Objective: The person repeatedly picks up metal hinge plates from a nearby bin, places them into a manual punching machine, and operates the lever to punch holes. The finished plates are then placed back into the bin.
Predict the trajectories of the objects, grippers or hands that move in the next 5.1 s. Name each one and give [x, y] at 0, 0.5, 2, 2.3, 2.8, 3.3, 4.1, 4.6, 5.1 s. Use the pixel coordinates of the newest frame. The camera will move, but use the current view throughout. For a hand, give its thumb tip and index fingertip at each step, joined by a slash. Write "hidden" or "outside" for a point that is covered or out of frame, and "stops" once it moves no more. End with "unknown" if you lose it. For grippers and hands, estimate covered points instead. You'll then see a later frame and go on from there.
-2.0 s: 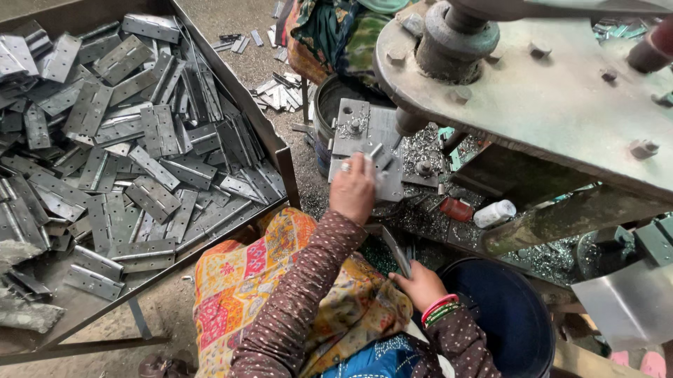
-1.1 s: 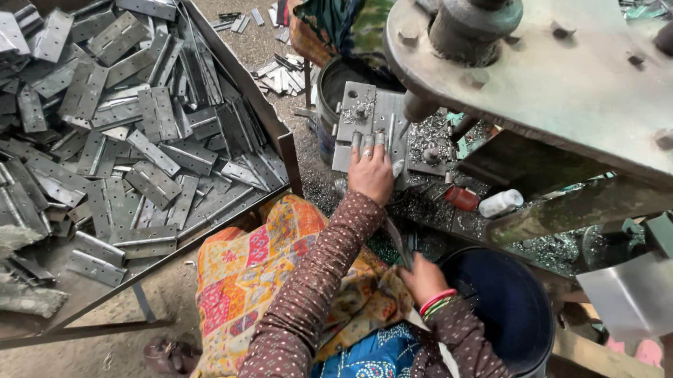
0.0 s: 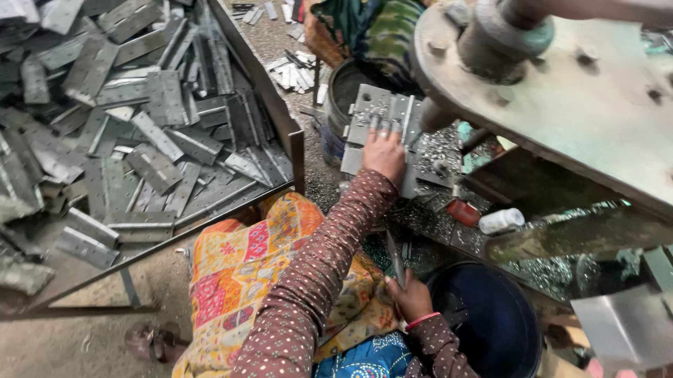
metal machine lever: [395, 257] [401, 252] [421, 251] [411, 243] [400, 242] [396, 244] [391, 251] stops
steel hinge plate: hidden hidden [251, 118] [229, 131] [390, 161] [398, 159] [396, 145] [397, 149] [403, 137]
left hand: [401, 149]/[396, 146] [407, 146]/[404, 145] [262, 133]/[255, 126] [234, 129]/[229, 127] [391, 189]/[388, 169] [394, 184]/[390, 170] [390, 169]/[387, 155] [388, 176]/[385, 172] [392, 163]/[394, 151]
right hand: [388, 277]/[402, 277] [399, 271]/[409, 273] [415, 281]/[426, 281] [410, 272]/[418, 273] [396, 265]/[411, 266] [394, 269]/[407, 266] [386, 273]/[399, 273] [386, 275]/[397, 274] [389, 278]/[402, 276]

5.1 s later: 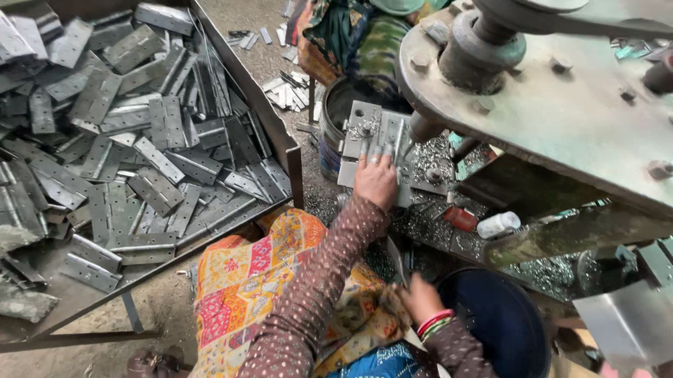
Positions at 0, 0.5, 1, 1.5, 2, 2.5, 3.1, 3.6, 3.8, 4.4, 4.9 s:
steel hinge plate: [397, 143] [392, 130] [411, 199] [380, 160] [395, 172] [396, 171] [399, 163] [395, 146] [396, 150] [396, 131] [401, 130]
left hand: [389, 168]/[390, 157] [388, 156]/[388, 151] [393, 204]/[397, 196] [386, 178]/[360, 158] [393, 199]/[386, 185] [392, 189]/[387, 177] [394, 173]/[392, 163] [392, 167]/[389, 161] [390, 179]/[388, 172] [391, 166]/[392, 161] [384, 158]/[380, 147]

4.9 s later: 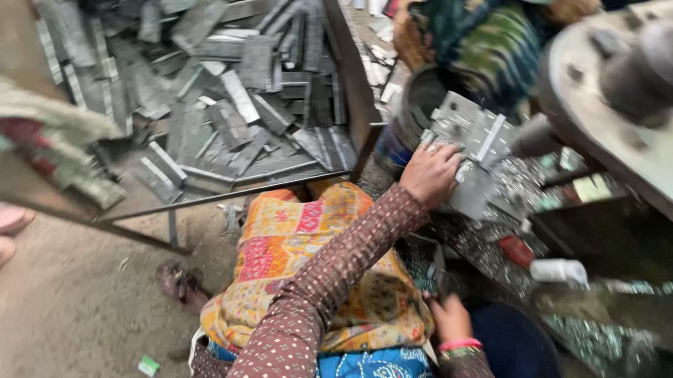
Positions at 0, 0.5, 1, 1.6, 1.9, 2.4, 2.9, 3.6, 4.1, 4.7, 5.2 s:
metal machine lever: [439, 269] [456, 273] [450, 268] [440, 263] [436, 264] [441, 262] [441, 261] [442, 261] [446, 262] [435, 264] [436, 264]
steel hinge plate: hidden [315, 106] [308, 118] [467, 167] [465, 169] [466, 175] [469, 183] [464, 189] [470, 179] [474, 168] [477, 153]
left hand: [461, 165]/[459, 152] [317, 118]/[301, 102] [313, 122]/[304, 110] [443, 188]/[454, 167] [445, 185]/[448, 165] [433, 184]/[444, 164] [445, 197]/[453, 182] [443, 196]/[452, 168] [468, 207]/[457, 189] [469, 195]/[457, 181] [461, 182]/[457, 180]
right hand: [426, 292]/[440, 297] [440, 297]/[453, 301] [438, 291]/[449, 296] [429, 284]/[444, 288] [426, 283]/[443, 287] [429, 282]/[444, 287] [429, 282]/[444, 288] [430, 282]/[444, 288] [434, 281]/[449, 287] [429, 291]/[442, 292] [427, 290]/[442, 293]

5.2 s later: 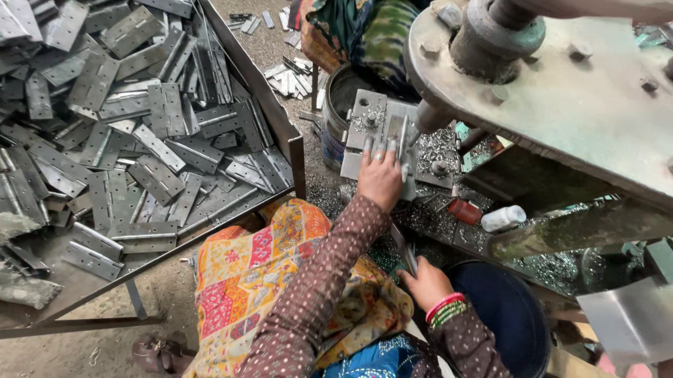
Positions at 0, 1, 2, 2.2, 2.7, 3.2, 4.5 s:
metal machine lever: [404, 249] [403, 249] [403, 250] [403, 250] [404, 244] [404, 250] [419, 255]
steel hinge plate: [401, 138] [400, 140] [383, 163] [398, 166] [398, 147] [401, 138] [396, 122]
left hand: [395, 168]/[392, 167] [393, 176]/[391, 173] [387, 190]/[370, 172] [399, 190]/[389, 176] [393, 173]/[390, 165] [397, 167]/[395, 159] [262, 148]/[242, 138]
right hand: [402, 276]/[418, 274] [400, 274]/[415, 272] [398, 273]/[415, 272] [399, 275]/[413, 273] [401, 272]/[414, 269] [403, 279]/[418, 276] [415, 283]/[428, 283]

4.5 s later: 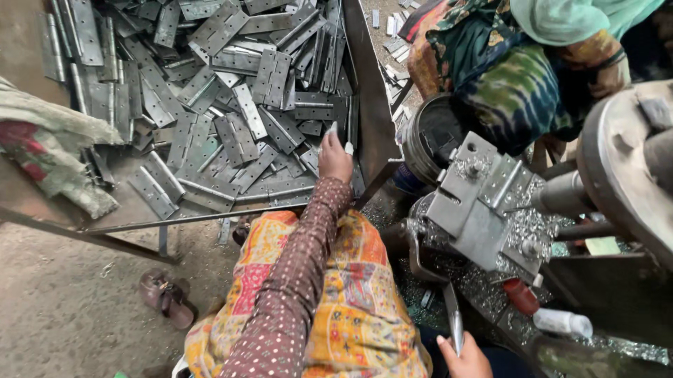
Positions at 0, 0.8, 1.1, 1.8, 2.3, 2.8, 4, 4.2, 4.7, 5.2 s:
metal machine lever: [452, 310] [461, 321] [455, 316] [443, 301] [442, 297] [432, 292] [422, 299] [425, 301] [427, 303] [442, 296]
steel hinge plate: [339, 118] [347, 125] [343, 124] [470, 207] [481, 221] [479, 214] [489, 184] [491, 189] [496, 177] [477, 244]
left hand: [346, 143]/[331, 125] [338, 138]/[334, 125] [345, 132]/[334, 126] [459, 215]/[462, 193] [480, 244]/[473, 227] [468, 235]/[469, 219] [482, 216]/[477, 204] [476, 219]/[474, 211] [484, 199]/[481, 194] [471, 269]/[479, 258]
right hand: [438, 337]/[450, 342] [440, 324]/[449, 331] [441, 325]/[451, 330] [432, 324]/[447, 327] [432, 319]/[448, 323] [424, 313]/[437, 316] [412, 317]/[424, 320] [415, 319]/[427, 324] [415, 322]/[424, 325] [427, 320]/[440, 323]

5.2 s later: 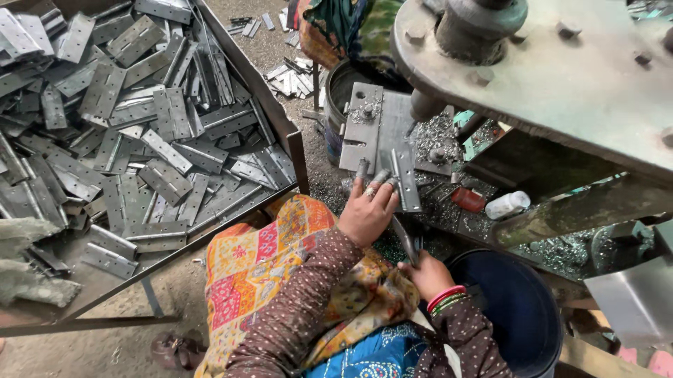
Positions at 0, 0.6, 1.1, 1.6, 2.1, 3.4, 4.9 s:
metal machine lever: [405, 239] [405, 242] [401, 249] [396, 250] [395, 250] [436, 249] [405, 237]
steel hinge plate: [402, 181] [377, 147] [397, 154] [394, 142] [396, 128] [400, 116] [400, 116]
steel hinge plate: hidden hidden hidden hidden hidden [204, 158] [396, 157]
left hand: [393, 202]/[395, 190] [377, 164]/[360, 144] [391, 174]/[388, 162] [392, 159]/[388, 148] [395, 158]/[393, 147] [242, 161]/[210, 153] [400, 191]/[403, 164]
right hand: [399, 265]/[413, 263] [401, 267]/[415, 265] [398, 270]/[409, 267] [395, 272]/[406, 268] [394, 272]/[407, 270] [422, 263]/[435, 266] [401, 260]/[419, 258]

